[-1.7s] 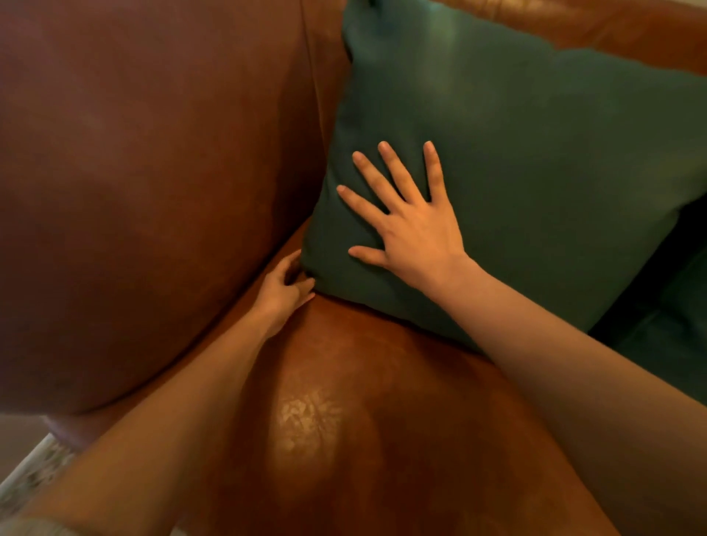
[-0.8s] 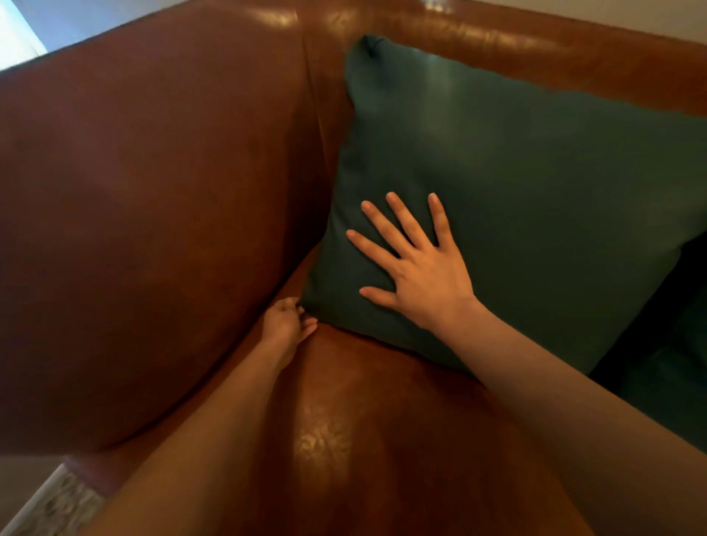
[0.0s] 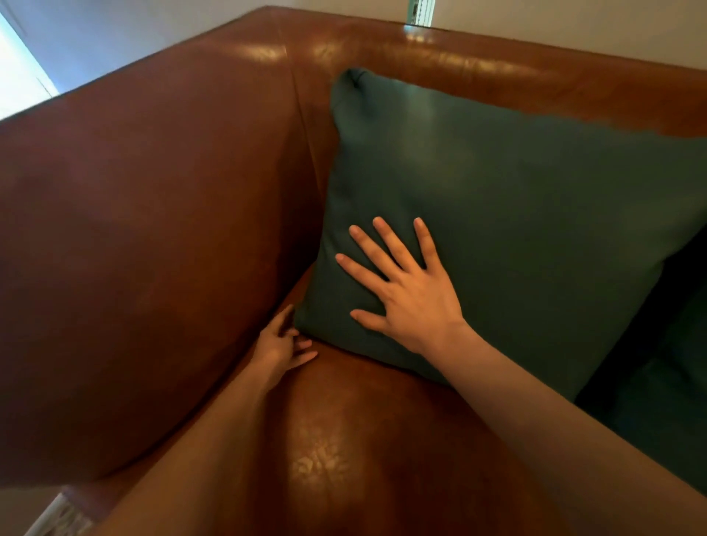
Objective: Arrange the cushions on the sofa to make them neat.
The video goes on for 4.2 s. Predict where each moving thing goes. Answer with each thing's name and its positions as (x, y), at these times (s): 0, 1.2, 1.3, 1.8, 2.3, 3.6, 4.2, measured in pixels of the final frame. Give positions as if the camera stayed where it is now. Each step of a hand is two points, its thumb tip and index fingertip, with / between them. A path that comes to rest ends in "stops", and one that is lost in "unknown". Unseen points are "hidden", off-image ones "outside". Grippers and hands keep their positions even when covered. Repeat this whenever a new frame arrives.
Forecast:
dark green square cushion: (486, 243) (486, 243) (486, 243) (486, 243) (486, 243) (450, 225) (449, 226)
left hand: (294, 333)/(296, 306) (386, 348)/(312, 266) (391, 347)/(326, 251) (492, 389)/(563, 303) (525, 399)/(625, 335) (483, 361)/(567, 299) (490, 366)/(580, 305)
right hand: (354, 309)/(344, 247) (361, 309)/(350, 248) (369, 311)/(361, 252) (518, 413)/(557, 374) (527, 414)/(532, 387) (538, 410)/(530, 403) (549, 405)/(527, 405)

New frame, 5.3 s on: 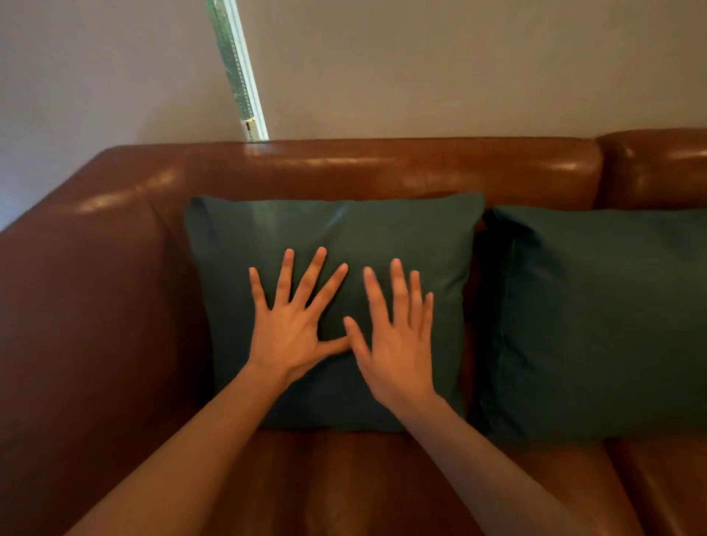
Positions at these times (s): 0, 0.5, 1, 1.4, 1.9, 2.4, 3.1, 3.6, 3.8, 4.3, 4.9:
dark green square cushion: (335, 309) (335, 309) (335, 309) (335, 309) (338, 309) (344, 283) (335, 303) stops
left hand: (358, 334)/(340, 266) (311, 304)/(283, 237) (334, 295)/(318, 230) (290, 266)/(268, 209) (267, 241)/(185, 217) (266, 229)/(171, 202) (336, 292)/(267, 210) (541, 329)/(490, 262) (650, 297)/(593, 217) (665, 302)/(641, 260) (636, 296)/(613, 252)
right hand: (349, 318)/(370, 270) (340, 273)/(343, 232) (324, 268)/(335, 227) (367, 261)/(385, 218) (406, 253)/(487, 222) (406, 225)/(483, 197) (397, 251)/(467, 196) (564, 318)/(586, 268) (635, 297)/(667, 244) (701, 290)/(697, 238) (663, 282)/(654, 240)

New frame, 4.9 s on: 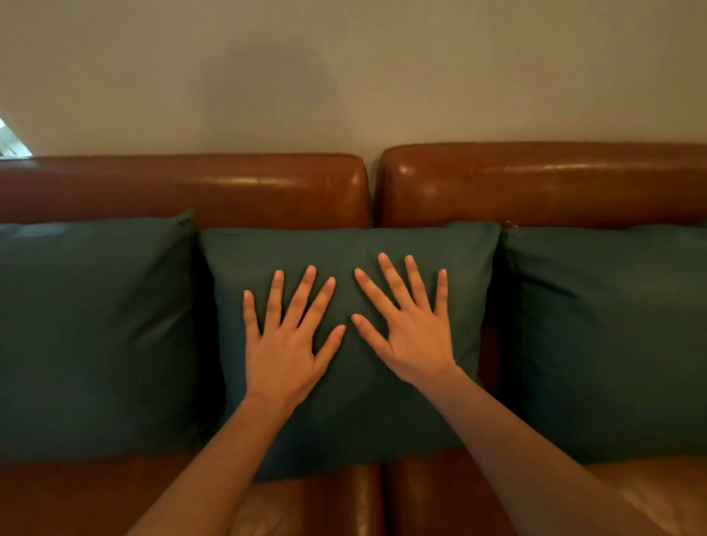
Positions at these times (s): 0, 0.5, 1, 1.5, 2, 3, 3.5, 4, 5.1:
dark green square cushion: (353, 345) (353, 345) (353, 345) (358, 347) (359, 325) (348, 327) stops
left hand: (336, 330)/(325, 282) (336, 326)/(295, 270) (313, 315)/(243, 256) (317, 319)/(229, 253) (320, 320)/(237, 253) (390, 361)/(363, 281) (660, 355)/(605, 281) (700, 305)/(660, 261) (631, 273)/(573, 240)
right hand: (357, 315)/(362, 269) (408, 310)/(421, 261) (436, 298)/(479, 252) (440, 297)/(489, 246) (443, 302)/(497, 250) (420, 318)/(428, 264) (643, 326)/(640, 272) outside outside

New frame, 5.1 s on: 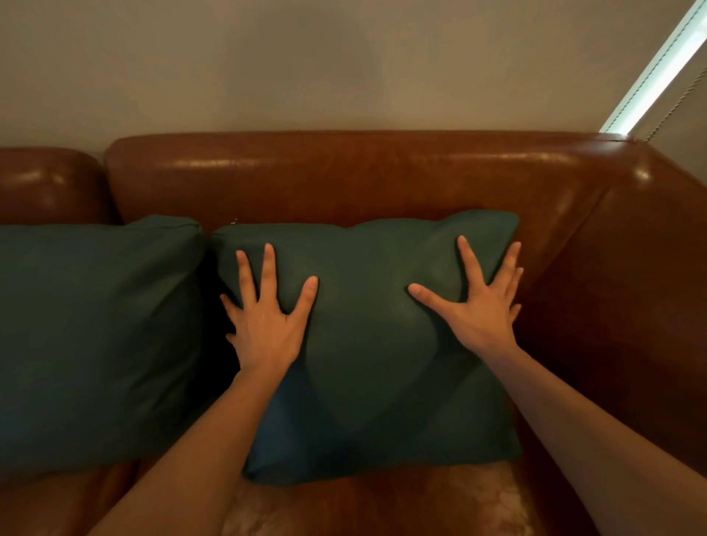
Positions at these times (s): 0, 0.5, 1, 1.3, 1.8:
dark green square cushion: (370, 345) (374, 348) (367, 327) stops
left hand: (314, 281)/(267, 244) (325, 282)/(262, 238) (317, 280)/(253, 231) (319, 280)/(257, 233) (397, 319)/(372, 256)
right hand: (414, 288)/(460, 237) (419, 293)/(476, 235) (419, 295)/(480, 234) (415, 293)/(474, 230) (365, 323)/(375, 258)

